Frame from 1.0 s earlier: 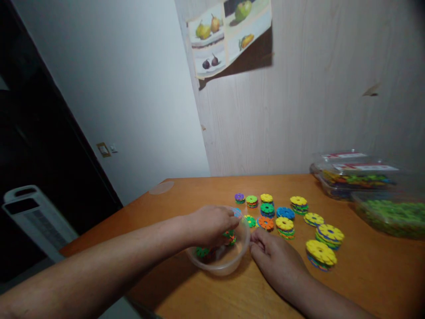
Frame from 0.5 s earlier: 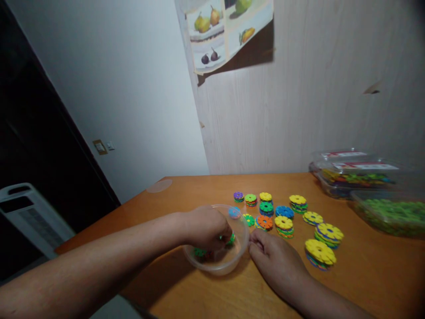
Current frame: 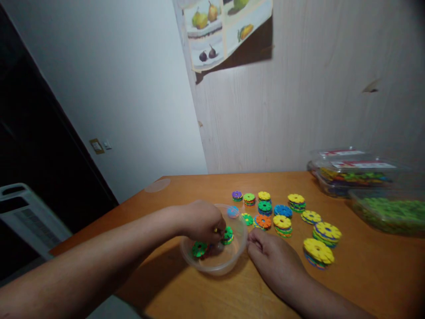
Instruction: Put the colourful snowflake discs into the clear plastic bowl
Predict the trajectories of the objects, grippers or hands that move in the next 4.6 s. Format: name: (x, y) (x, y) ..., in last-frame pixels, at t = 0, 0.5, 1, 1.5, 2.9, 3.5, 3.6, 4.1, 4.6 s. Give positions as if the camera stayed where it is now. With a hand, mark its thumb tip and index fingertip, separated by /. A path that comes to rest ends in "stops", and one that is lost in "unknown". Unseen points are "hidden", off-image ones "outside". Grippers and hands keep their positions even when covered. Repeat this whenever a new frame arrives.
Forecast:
light blue snowflake disc: (232, 210) (232, 210) (236, 209) (234, 204) (225, 233) stops
purple snowflake disc: (237, 193) (237, 193) (237, 193) (237, 193) (237, 193) (237, 193) (237, 193) (239, 194) (225, 189)
left hand: (219, 235)/(216, 237) (230, 206)/(231, 201) (232, 219)/(231, 214) (233, 203)/(232, 202) (220, 228)/(223, 230) (220, 192)/(222, 193) (223, 192)/(227, 190) (236, 202)/(237, 197) (222, 196)/(228, 185)

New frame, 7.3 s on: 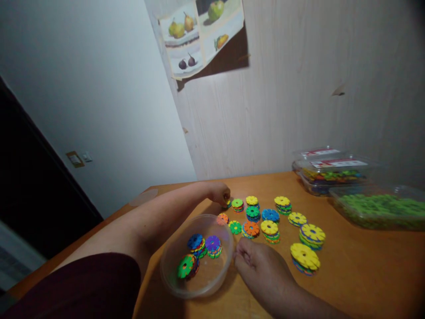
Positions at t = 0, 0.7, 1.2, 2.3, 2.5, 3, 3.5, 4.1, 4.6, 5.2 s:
yellow snowflake disc: (228, 201) (207, 211) (214, 244) (214, 244) (214, 244) (214, 244) hidden hidden hidden hidden
yellow snowflake disc: hidden (223, 204) (223, 204) (228, 202) (225, 201) (205, 219) (207, 254) stops
left hand: (224, 209)/(226, 203) (205, 221)/(212, 211) (206, 241)/(214, 231) (225, 209)/(227, 203) (223, 205)/(224, 200) (205, 225)/(210, 216) (206, 223)/(209, 217) (223, 226)/(222, 220) (222, 227)/(225, 222) (220, 211)/(219, 205)
right hand: (240, 255)/(243, 266) (241, 254)/(245, 267) (241, 254)/(245, 267) (240, 255)/(244, 266) (240, 254)/(243, 266) (242, 255)/(244, 268) (241, 254)/(245, 267) (240, 254)/(244, 266) (240, 255)/(244, 267) (237, 258)/(232, 264)

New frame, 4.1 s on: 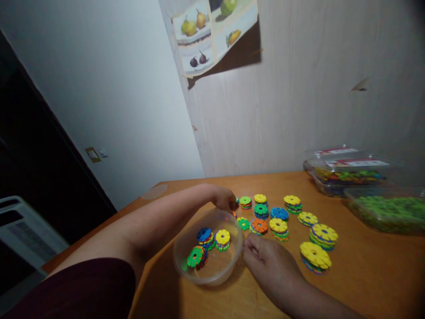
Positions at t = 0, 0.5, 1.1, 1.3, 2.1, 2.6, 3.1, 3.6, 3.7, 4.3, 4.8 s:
orange snowflake disc: (234, 214) (234, 214) (234, 214) (234, 214) (230, 215) (228, 216) (231, 212) (233, 197) (232, 195) (213, 240) (212, 240)
left hand: (231, 221)/(230, 216) (229, 222)/(233, 218) (228, 206)/(227, 201) (221, 202)/(220, 199) (232, 222)/(230, 217) (226, 225)/(228, 219) (225, 227)/(224, 219) (229, 210)/(229, 204) (228, 209)/(229, 202) (208, 247)/(210, 226) (220, 206)/(222, 200)
right hand: (248, 249)/(251, 260) (248, 250)/(251, 261) (245, 252)/(239, 257) (245, 263)/(229, 249) (242, 257)/(240, 267) (241, 257)/(240, 267) (241, 256)/(240, 265) (241, 256)/(242, 266) stops

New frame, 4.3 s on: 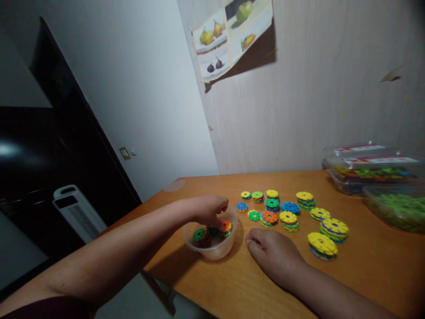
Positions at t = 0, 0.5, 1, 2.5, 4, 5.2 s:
blue snowflake disc: (242, 206) (242, 206) (244, 205) (224, 224) (224, 224) hidden
yellow snowflake disc: hidden hidden hidden (242, 206) (241, 201) (226, 227)
left hand: (221, 230)/(223, 214) (233, 197)/(234, 193) (239, 214)/(244, 212) (236, 201)/(239, 195) (238, 207)/(240, 199) (221, 241)/(220, 223)

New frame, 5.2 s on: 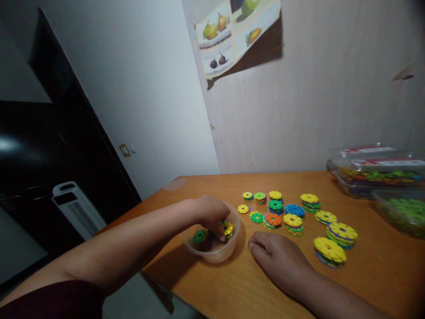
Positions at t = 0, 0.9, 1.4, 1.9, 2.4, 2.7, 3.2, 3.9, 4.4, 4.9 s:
yellow snowflake disc: (243, 208) (243, 208) (247, 205) (244, 199) (240, 192) (237, 188) (227, 222) stops
orange snowflake disc: hidden hidden hidden hidden hidden (244, 210) (244, 210) (244, 209) (243, 204) (242, 200)
left hand: (223, 244)/(222, 225) (238, 203)/(241, 196) (241, 215)/(243, 212) (240, 222)/(241, 215) (244, 215)/(246, 213) (234, 199)/(238, 191) (223, 227)/(226, 212) (240, 217)/(240, 212) (243, 214)/(245, 213) (240, 202)/(238, 196)

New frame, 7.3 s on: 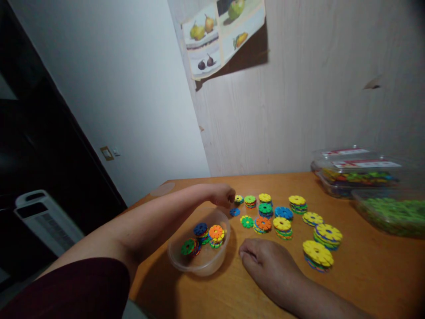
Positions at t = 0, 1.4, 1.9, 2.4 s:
blue snowflake disc: (234, 212) (213, 227) (215, 232) (215, 232)
left hand: (229, 209)/(232, 206) (210, 225)/(211, 220) (221, 222)/(226, 216) (202, 211)/(202, 211)

